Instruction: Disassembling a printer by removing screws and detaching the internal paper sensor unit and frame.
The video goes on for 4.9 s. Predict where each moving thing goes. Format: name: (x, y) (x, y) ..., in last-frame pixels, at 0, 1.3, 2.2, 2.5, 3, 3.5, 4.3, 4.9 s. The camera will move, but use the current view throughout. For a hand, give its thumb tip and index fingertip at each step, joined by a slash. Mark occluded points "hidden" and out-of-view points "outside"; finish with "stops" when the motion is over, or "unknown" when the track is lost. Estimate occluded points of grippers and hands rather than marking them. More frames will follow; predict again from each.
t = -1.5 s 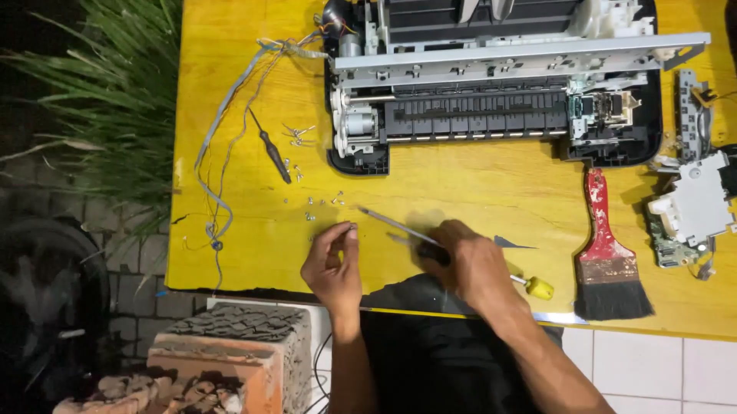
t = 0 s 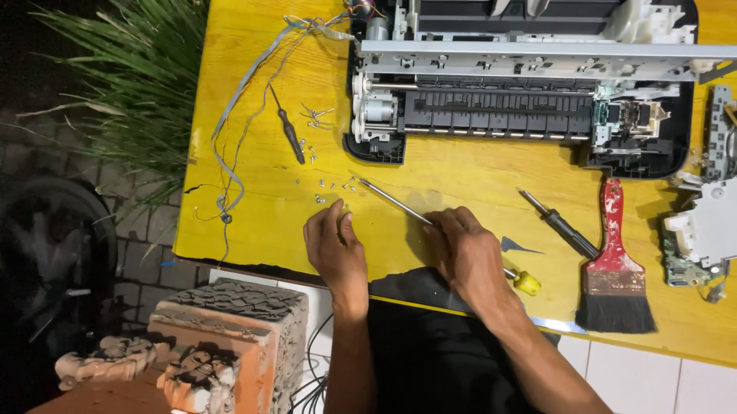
long yellow-handled screwdriver: (449, 236) (472, 222) (477, 220) (496, 224) (490, 174) (488, 171) (486, 174) (484, 180)
left hand: (343, 214)/(338, 201) (359, 52)/(361, 42) (364, 51)/(354, 37) (414, 61)/(400, 36) (490, 101)/(480, 102) (493, 99)/(481, 107) (496, 102)/(480, 118) (493, 99)/(474, 130)
right hand: (424, 228)/(425, 219) (452, 208)/(461, 221) (455, 205)/(456, 201) (480, 217)/(472, 213) (486, 162)/(482, 165) (483, 162)/(480, 162) (483, 162)/(476, 163) (487, 189)/(468, 176)

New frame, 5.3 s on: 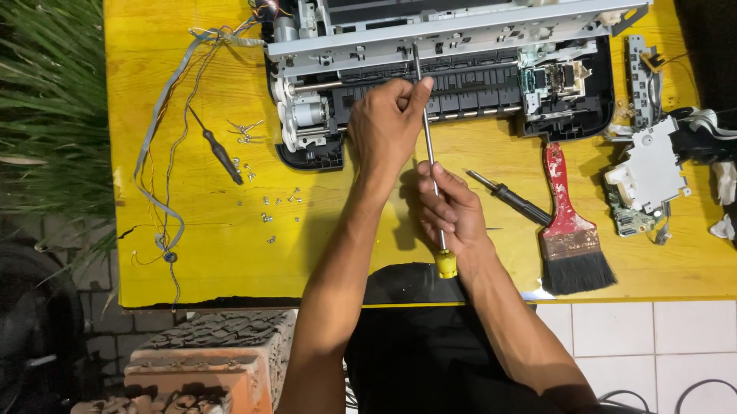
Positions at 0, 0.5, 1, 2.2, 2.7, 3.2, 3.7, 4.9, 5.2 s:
left hand: (427, 82)/(411, 119) (436, 94)/(420, 108) (424, 90)/(424, 111) (423, 84)/(423, 109) (422, 86)/(417, 109) (437, 93)/(416, 102) (426, 83)/(423, 102) (432, 92)/(422, 107) (430, 92)/(421, 106)
right hand: (434, 169)/(419, 170) (419, 168)/(408, 166) (434, 166)/(415, 164) (429, 167)/(411, 161) (425, 167)/(423, 158) (425, 169)/(410, 161) (429, 169)/(417, 162) (427, 167)/(418, 157) (427, 165)/(417, 154)

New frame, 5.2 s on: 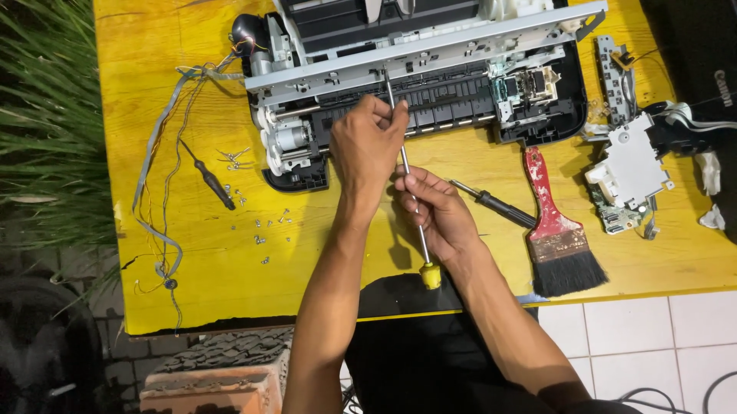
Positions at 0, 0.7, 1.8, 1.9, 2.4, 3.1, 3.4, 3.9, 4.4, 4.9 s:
long yellow-handled screwdriver: (409, 182) (403, 183) (393, 199) (392, 197) (391, 202) (384, 208) (375, 217) (390, 216) (424, 216) (424, 204)
left hand: (402, 111)/(396, 124) (398, 102)/(394, 120) (354, 91)/(363, 92) (352, 91)/(362, 90) (312, 156)/(311, 132) (263, 234)/(259, 227) (240, 232)/(236, 228) (207, 245)/(208, 240) (319, 164)/(311, 154) (329, 52)/(342, 52)
right hand: (407, 179)/(398, 169) (400, 176)/(398, 168) (397, 199)/(380, 191) (399, 199)/(380, 191) (395, 202)/(378, 197) (385, 209)/(370, 205) (375, 215)/(360, 212) (380, 224)/(370, 211) (410, 216)/(406, 216) (415, 206)/(409, 206)

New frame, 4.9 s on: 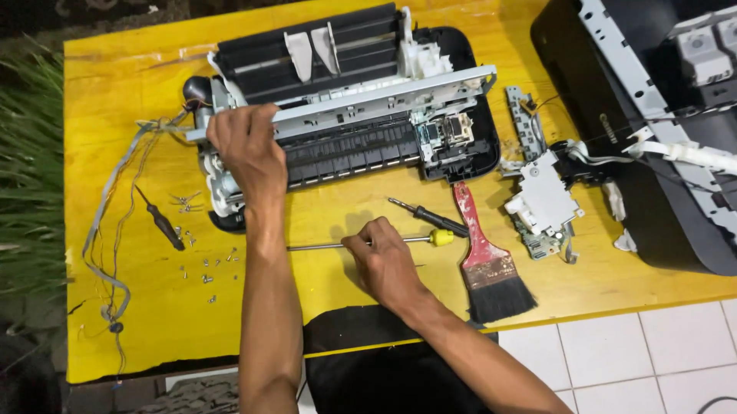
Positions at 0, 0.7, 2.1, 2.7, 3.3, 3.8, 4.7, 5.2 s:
left hand: (264, 113)/(275, 113) (265, 118)/(275, 112) (256, 138)/(277, 111) (261, 122)/(276, 110) (227, 130)/(217, 102) (187, 140)/(189, 133) stops
right hand: (353, 246)/(347, 247) (348, 246)/(346, 248) (499, 97)/(524, 39) (485, 73)/(476, 66) (477, 71)/(483, 63) (483, 79)/(488, 50) (483, 79)/(484, 58) (473, 81)/(493, 58)

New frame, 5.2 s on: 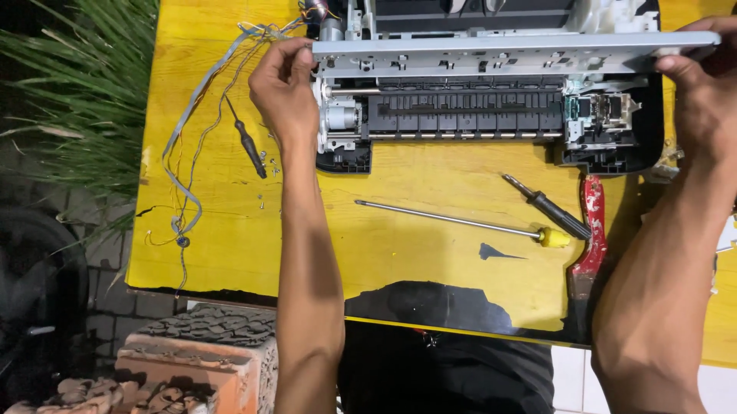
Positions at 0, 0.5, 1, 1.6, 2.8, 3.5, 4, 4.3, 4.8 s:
open printer chassis with metal rail: (488, 76) (490, 77) (487, 73) (491, 75) (523, 58) (528, 38) (508, 36) (473, 29) (469, 39)
left hand: (308, 51)/(310, 44) (309, 51)/(309, 43) (306, 58)/(310, 43) (335, 147)/(310, 125) (414, 204)/(403, 174) (354, 55)/(358, 40) (345, 71)/(354, 66) (338, 82)/(338, 96) (357, 96)/(351, 124)
right hand: (652, 54)/(693, 28) (657, 50)/(693, 27) (646, 56)/(684, 32) (572, 174)/(667, 113) (646, 75)/outside (429, 185)/(500, 137) (437, 208)/(489, 129) (469, 202)/(494, 114) (484, 209)/(496, 118)

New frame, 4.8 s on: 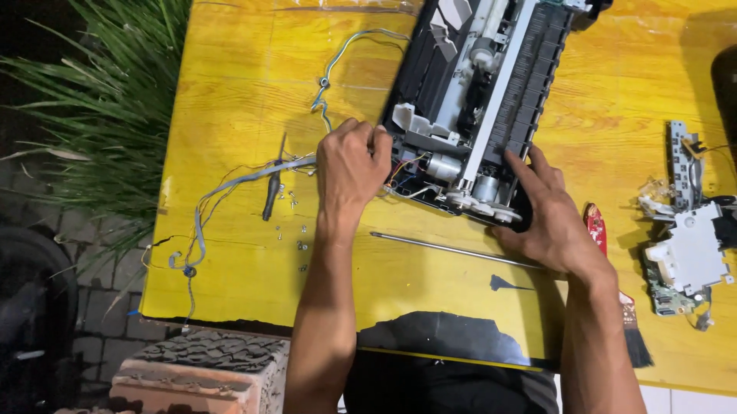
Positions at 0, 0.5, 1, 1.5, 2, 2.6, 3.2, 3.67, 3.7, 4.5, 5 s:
open printer chassis with metal rail: (484, 86) (467, 87) (467, 88) (464, 92) (464, 97) (465, 103) (466, 112) (467, 113) (467, 112) (464, 107) (463, 105)
grey ribbon cable with thin wires: (253, 176) (253, 176) (253, 176) (253, 176) (280, 212) (283, 177) (261, 147) (265, 136) (265, 138) (241, 163) (241, 163)
small black screwdriver: (274, 183) (274, 183) (274, 183) (274, 183) hidden hidden (259, 177) (225, 202) (225, 202) hidden hidden
left hand: (378, 133)/(371, 158) (381, 156)/(369, 174) (390, 176)/(384, 185) (359, 182)/(378, 169) (336, 205)/(338, 193) (296, 171)/(298, 165) (282, 149)/(280, 139) (276, 139)/(279, 131) (276, 140)/(280, 132) (234, 147)/(220, 148) (167, 69)/(173, 69)
right hand: (495, 239)/(506, 155) (513, 233)/(494, 194) (525, 229)/(509, 204) stops

